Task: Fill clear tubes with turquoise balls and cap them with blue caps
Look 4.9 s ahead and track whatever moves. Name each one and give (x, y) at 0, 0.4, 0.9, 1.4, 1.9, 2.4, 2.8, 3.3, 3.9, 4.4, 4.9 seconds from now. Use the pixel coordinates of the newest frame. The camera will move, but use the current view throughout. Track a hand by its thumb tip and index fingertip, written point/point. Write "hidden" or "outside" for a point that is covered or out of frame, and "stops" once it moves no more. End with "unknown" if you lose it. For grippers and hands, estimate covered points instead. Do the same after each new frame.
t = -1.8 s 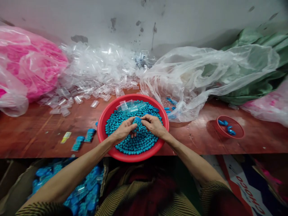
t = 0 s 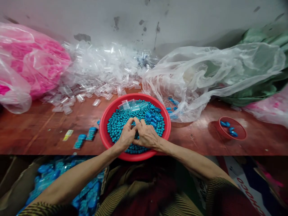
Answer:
clear plastic tube: (135, 130) (118, 127) (98, 124) hidden hidden hidden hidden hidden hidden hidden hidden
blue cap: (134, 124) (117, 123) (98, 122) hidden hidden hidden hidden hidden hidden hidden hidden
clear plastic tube: (126, 105) (126, 105) (126, 105) (126, 105) (133, 116) (134, 121) (135, 113) (117, 119) (140, 129) (141, 124) (139, 123)
blue cap: hidden hidden hidden hidden hidden hidden hidden hidden hidden (149, 113) (141, 118)
right hand: (130, 138)/(133, 117) (137, 131)/(135, 119) (140, 112)/(137, 112) (129, 110)/(127, 103) (136, 117)/(136, 118) (137, 125)/(135, 122) (137, 114)/(136, 116) (144, 113)/(143, 108) (147, 119)/(147, 121) (149, 114)/(147, 111) (144, 119)/(140, 116)

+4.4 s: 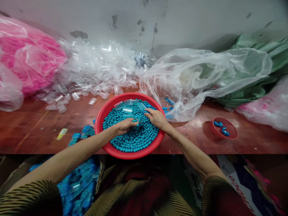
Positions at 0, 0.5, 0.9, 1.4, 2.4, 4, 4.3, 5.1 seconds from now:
clear plastic tube: (136, 123) (134, 122) (135, 128) (140, 121) (134, 127) hidden hidden (86, 133)
blue cap: (145, 112) (137, 117) (142, 114) (146, 114) (135, 122) hidden hidden (86, 128)
left hand: (141, 123)/(139, 123) (139, 123)/(137, 122) (140, 128)/(136, 129) (144, 122)/(141, 122) (139, 123)/(138, 119) unknown
right hand: (144, 113)/(143, 111) (140, 118)/(136, 115) (144, 116)/(142, 114) (148, 116)/(146, 114) (141, 124)/(137, 125) (145, 115)/(147, 114) (144, 114)/(145, 113) (149, 116)/(147, 116)

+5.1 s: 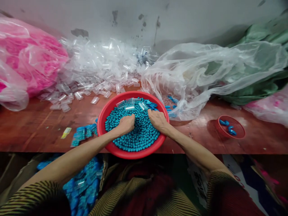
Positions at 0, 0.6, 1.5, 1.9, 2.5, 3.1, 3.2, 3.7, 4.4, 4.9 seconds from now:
clear plastic tube: (133, 120) (139, 119) (131, 124) (131, 125) (134, 124) (133, 127) (132, 126) (131, 131) (135, 130) (122, 127)
blue cap: hidden (148, 114) (144, 121) (142, 122) (136, 119) (135, 121) (133, 120) (133, 126) (135, 123) (125, 123)
left hand: (133, 124)/(134, 120) (144, 121)/(142, 120) (137, 120)/(134, 120) (137, 122)/(134, 121) (139, 122)/(138, 114) (137, 122)/(137, 117) (136, 123)/(136, 118) (136, 132)/(136, 123) (140, 124)/(137, 121) (126, 124)/(125, 121)
right hand: (151, 115)/(149, 115) (147, 116)/(145, 115) (145, 121)/(141, 119) (144, 122)/(141, 121) (140, 120)/(138, 123) (140, 125)/(137, 121) (140, 124)/(138, 117) (136, 130)/(134, 124) (132, 138)/(133, 121) (127, 138)/(129, 120)

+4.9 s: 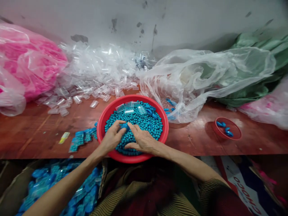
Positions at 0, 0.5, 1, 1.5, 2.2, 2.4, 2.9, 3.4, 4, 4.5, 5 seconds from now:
clear plastic tube: (122, 130) (91, 126) (85, 136) stops
blue cap: (125, 126) (96, 123) (84, 131) stops
clear plastic tube: (142, 110) (141, 108) (134, 123) (142, 126) (136, 124) (133, 124) (133, 125) (132, 129) (134, 129) stops
blue cap: hidden hidden hidden hidden hidden hidden (139, 118) (139, 121) (135, 124) stops
left hand: (126, 128)/(125, 125) (99, 124)/(98, 115) (134, 126)/(135, 122) (145, 128)/(143, 127) (139, 125)/(139, 123) (138, 124)/(136, 123) (138, 125)/(136, 124) (136, 126)/(135, 124) (138, 127)/(137, 121) (139, 127)/(139, 119) (139, 127)/(138, 122)
right hand: (127, 142)/(129, 123) (142, 109)/(141, 108) (145, 121)/(146, 120) (149, 124)/(150, 121) (146, 121)/(144, 119) (145, 120)/(142, 117) (138, 121)/(134, 118) (141, 123)/(139, 121) (139, 124)/(138, 126) (142, 127)/(139, 129) (141, 128)/(137, 128)

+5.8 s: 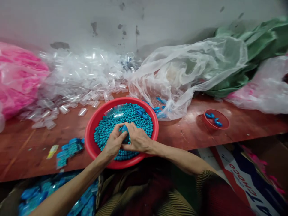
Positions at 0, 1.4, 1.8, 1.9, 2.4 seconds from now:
large translucent plastic bag: (182, 74) (180, 76) (174, 75) (174, 75) (176, 78)
left hand: (129, 131)/(127, 125) (137, 94)/(133, 86) unknown
right hand: (121, 145)/(123, 125) (179, 95)/(185, 92) (165, 99)/(175, 93) (165, 98)/(172, 94) (174, 91)/(175, 88)

